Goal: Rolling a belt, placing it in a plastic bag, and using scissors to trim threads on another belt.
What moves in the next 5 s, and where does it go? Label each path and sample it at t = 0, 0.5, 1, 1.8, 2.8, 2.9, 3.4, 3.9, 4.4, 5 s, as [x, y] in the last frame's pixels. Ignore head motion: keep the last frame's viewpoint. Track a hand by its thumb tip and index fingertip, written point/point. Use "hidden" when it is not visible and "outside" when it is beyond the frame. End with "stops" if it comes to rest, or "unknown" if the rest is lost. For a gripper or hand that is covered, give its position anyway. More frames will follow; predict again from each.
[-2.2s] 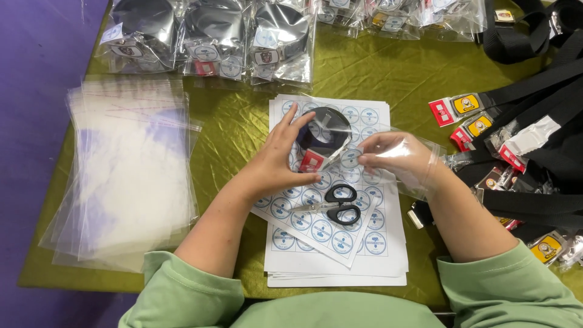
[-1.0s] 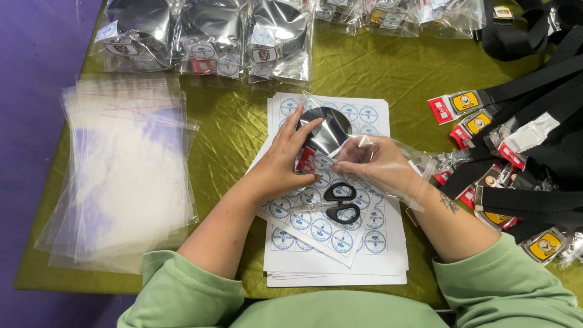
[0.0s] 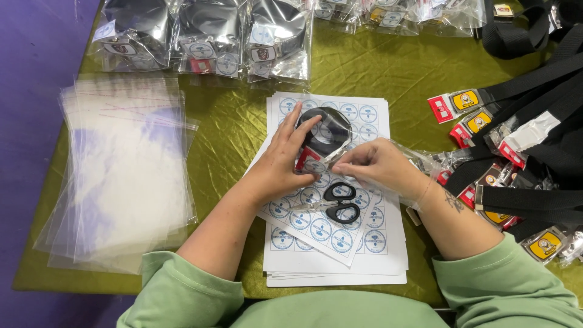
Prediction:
rolled black belt with red tag in clear bag: [324, 137] [325, 136] [325, 136] [313, 157] [313, 155] [314, 150] [328, 141] [333, 150] [333, 149] [330, 142]
left hand: [317, 177]/[322, 115] [318, 180]/[324, 117] [332, 180]/[316, 131] [299, 129]/[283, 134] [287, 123]/[287, 123] [284, 117]/[285, 117] [289, 115]/[293, 115] [294, 119]/[294, 120] [297, 121]/[302, 116] [295, 118]/[296, 115]
right hand: [336, 171]/[335, 171] [341, 180]/[327, 177] [389, 128]/[377, 119] [436, 103]/[438, 89] [361, 139]/[357, 141] [367, 133]/[364, 135] [394, 129]/[389, 127] [390, 130]/[392, 120] [391, 131]/[393, 126] [388, 133]/[393, 125]

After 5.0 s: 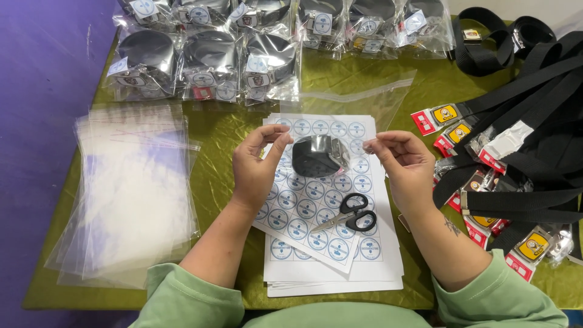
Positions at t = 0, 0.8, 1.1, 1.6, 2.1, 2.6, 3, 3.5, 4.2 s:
rolled black belt with red tag in clear bag: [320, 155] [317, 161] [318, 166] [318, 161] [328, 141] [329, 149] [329, 155] [328, 156] [361, 132]
left hand: [287, 135]/[288, 132] [280, 134]/[279, 141] [279, 143]/[274, 160] [285, 138]/[278, 135] [318, 152]/[307, 135] [319, 151]/[312, 138] [311, 157]/[288, 125] [312, 155]/[304, 132] [316, 168]/[307, 146]
right hand: [373, 145]/[376, 138] [375, 146]/[382, 126] [371, 159]/[351, 152] [339, 178]/[350, 144] [353, 151]/[346, 149] [360, 149]/[345, 153] [348, 167]/[336, 154] [345, 170]/[333, 153] [367, 142]/[369, 138]

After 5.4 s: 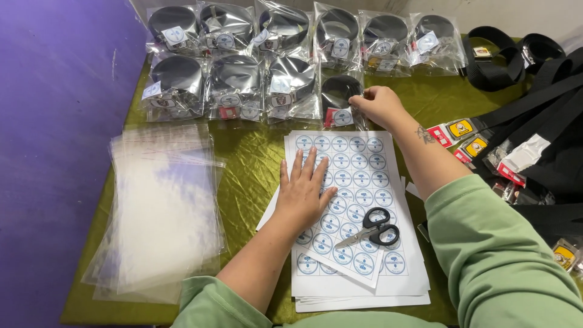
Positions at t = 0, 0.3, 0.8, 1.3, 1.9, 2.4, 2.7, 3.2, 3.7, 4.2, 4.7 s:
black belt with silver buckle: [466, 182] [466, 182] [466, 182] [466, 182] [466, 182] [466, 182] [466, 182] [466, 182] [449, 180] [391, 188] [370, 188]
left hand: [336, 187]/[325, 161] [336, 187]/[325, 161] [336, 187]/[324, 162] [350, 212]/[340, 177] [346, 218]/[333, 199] [338, 199]/[331, 190] [338, 200]/[331, 191] [338, 200]/[332, 191] [339, 201]/[335, 188] [355, 203]/[368, 177] [343, 180]/[336, 183]
right hand: [350, 104]/[357, 102] [335, 100]/[348, 75] [335, 104]/[343, 80] [391, 153]/[389, 134] [406, 210]/[407, 188] [489, 168]/[494, 156] [493, 166]/[491, 157] [475, 169]/[466, 168] [436, 185]/[442, 177] [370, 189]/[367, 172] [371, 191]/[367, 185]

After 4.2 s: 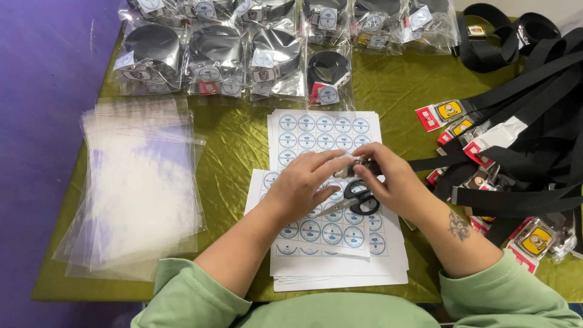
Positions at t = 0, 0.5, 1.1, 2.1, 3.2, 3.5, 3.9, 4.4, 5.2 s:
black belt with silver buckle: [373, 168] [352, 167] [349, 175] [321, 142] [306, 148] [307, 158] [308, 168] [281, 152] [278, 174]
left hand: [339, 184]/[351, 157] [325, 159]/[320, 162] [330, 161]/[323, 137] [265, 132]/[273, 133] [243, 125]/[265, 129] [295, 149]/[295, 137] [305, 150]/[308, 170] [228, 135]/[240, 125] [254, 156]/[272, 141]
right hand: [354, 169]/[351, 152] [355, 171]/[352, 166] [355, 176]/[352, 180] [374, 160]/[379, 171] [370, 167]/[374, 172] [363, 172]/[368, 181] [361, 175]/[366, 185] [365, 170]/[376, 182] [357, 175]/[370, 183]

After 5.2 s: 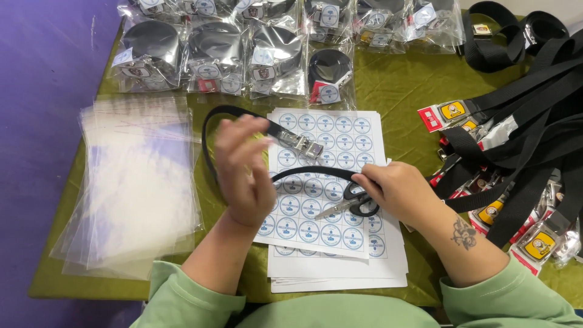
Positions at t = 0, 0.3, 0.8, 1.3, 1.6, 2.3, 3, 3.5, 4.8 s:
black belt with silver buckle: [278, 173] [257, 187] [270, 141] [280, 160] [298, 162] [261, 141] [253, 157] [242, 176] [268, 171]
left hand: [252, 156]/[270, 141] [349, 193]/[345, 185] [212, 123]/[230, 143] [245, 151]/[265, 141] [293, 159]/[299, 143] [359, 197]/[357, 184] [347, 177]/[347, 180] [353, 189]/[351, 190] [212, 163]/[180, 131]
right hand: [358, 175]/[371, 184] [352, 192]/[362, 199] [384, 158]/[391, 179] [393, 154]/[396, 180] [383, 154]/[393, 174] [380, 172]/[370, 199] [387, 161]/[381, 181] [363, 182]/[358, 170] [446, 125]/[446, 134]

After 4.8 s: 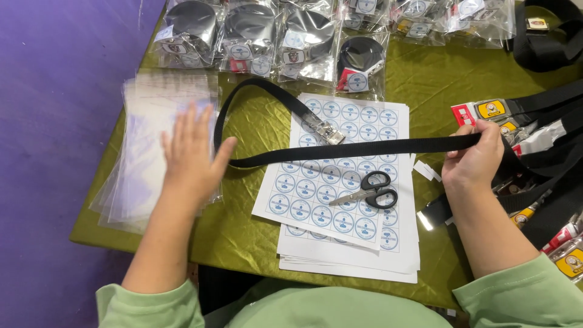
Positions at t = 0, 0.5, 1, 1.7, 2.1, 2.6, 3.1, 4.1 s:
black belt with silver buckle: [287, 155] [286, 162] [279, 169] [277, 161] [281, 163] [267, 170] [321, 168] [326, 178]
left hand: [233, 138]/[207, 106] [350, 162]/[358, 161] [334, 166]/[345, 156] [330, 160]/[334, 154] [341, 159]/[345, 156] [323, 145]/[338, 136] [313, 147]/[322, 127] [340, 140]/[336, 137]
right hand: [479, 123]/[479, 133] [427, 121]/[447, 114] [433, 122]/[433, 117] [415, 133]/[409, 127] [406, 137]/[398, 140] [380, 148]/[379, 139] [376, 162]/[362, 155] [377, 164]/[366, 165]

